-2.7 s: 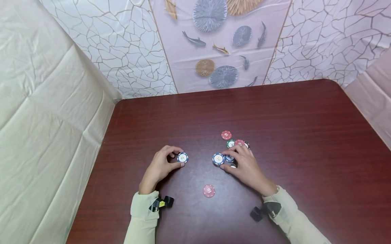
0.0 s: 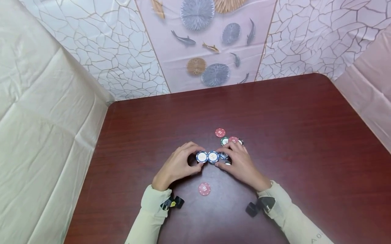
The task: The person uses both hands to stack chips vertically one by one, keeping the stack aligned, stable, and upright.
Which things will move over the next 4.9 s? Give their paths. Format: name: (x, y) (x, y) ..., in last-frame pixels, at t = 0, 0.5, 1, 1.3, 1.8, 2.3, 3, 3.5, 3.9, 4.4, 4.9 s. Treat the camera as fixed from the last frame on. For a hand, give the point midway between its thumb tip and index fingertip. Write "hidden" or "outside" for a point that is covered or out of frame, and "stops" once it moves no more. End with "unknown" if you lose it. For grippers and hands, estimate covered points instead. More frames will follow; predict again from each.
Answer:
blue poker chip: (202, 157) (208, 156) (212, 156) stops
left hand: (208, 157) (214, 157) (217, 156) (217, 156) (216, 155) (217, 156) (215, 153) (206, 168) (206, 184) (208, 187) (209, 189)

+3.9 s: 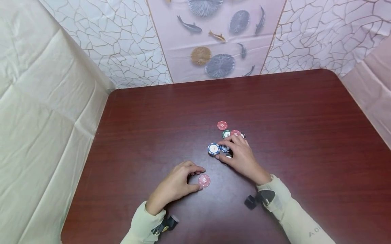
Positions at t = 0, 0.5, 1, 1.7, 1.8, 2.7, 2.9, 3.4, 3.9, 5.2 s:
red poker chip: (205, 180) (204, 181) (205, 183) (207, 175) (206, 171) (209, 149) (209, 148) (213, 149) stops
left hand: (207, 178) (209, 180) (210, 183) (211, 175) (210, 171) (214, 149) (216, 148) (217, 148) (218, 149) (217, 152)

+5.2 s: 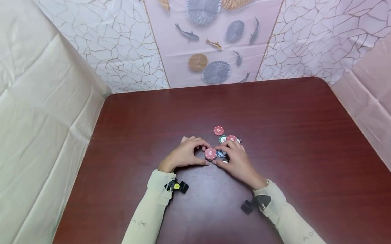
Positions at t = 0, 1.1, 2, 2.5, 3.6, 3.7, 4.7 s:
red poker chip: (219, 130) (219, 130) (219, 131) (218, 132) (212, 150) stops
right hand: (217, 155) (227, 131) (222, 131) (221, 132) (215, 151) stops

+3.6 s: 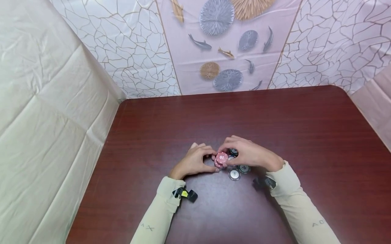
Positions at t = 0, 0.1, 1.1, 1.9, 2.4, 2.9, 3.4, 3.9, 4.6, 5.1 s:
right hand: (225, 158) (224, 160) (223, 160) (222, 159) (232, 143) (241, 146) (242, 148) (242, 149) (242, 147) (239, 147)

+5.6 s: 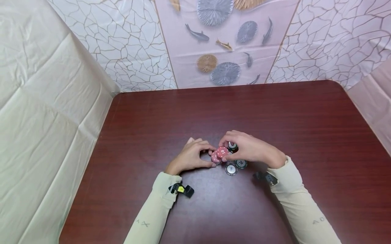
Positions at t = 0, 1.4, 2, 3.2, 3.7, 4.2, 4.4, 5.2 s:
green poker chip: (232, 145) (232, 145) (232, 145) (232, 144) (233, 144) (234, 143) (233, 143) (223, 149)
right hand: (225, 153) (223, 152) (234, 134) (235, 144) (235, 145) (235, 145) (234, 144) (225, 151)

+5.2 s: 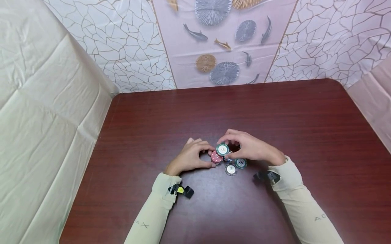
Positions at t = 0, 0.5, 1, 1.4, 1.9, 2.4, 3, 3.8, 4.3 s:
green poker chip: (222, 149) (218, 154) stops
right hand: (225, 151) (220, 156) (218, 156) (218, 156) (218, 157) (223, 149) (245, 143) (246, 147) (245, 147)

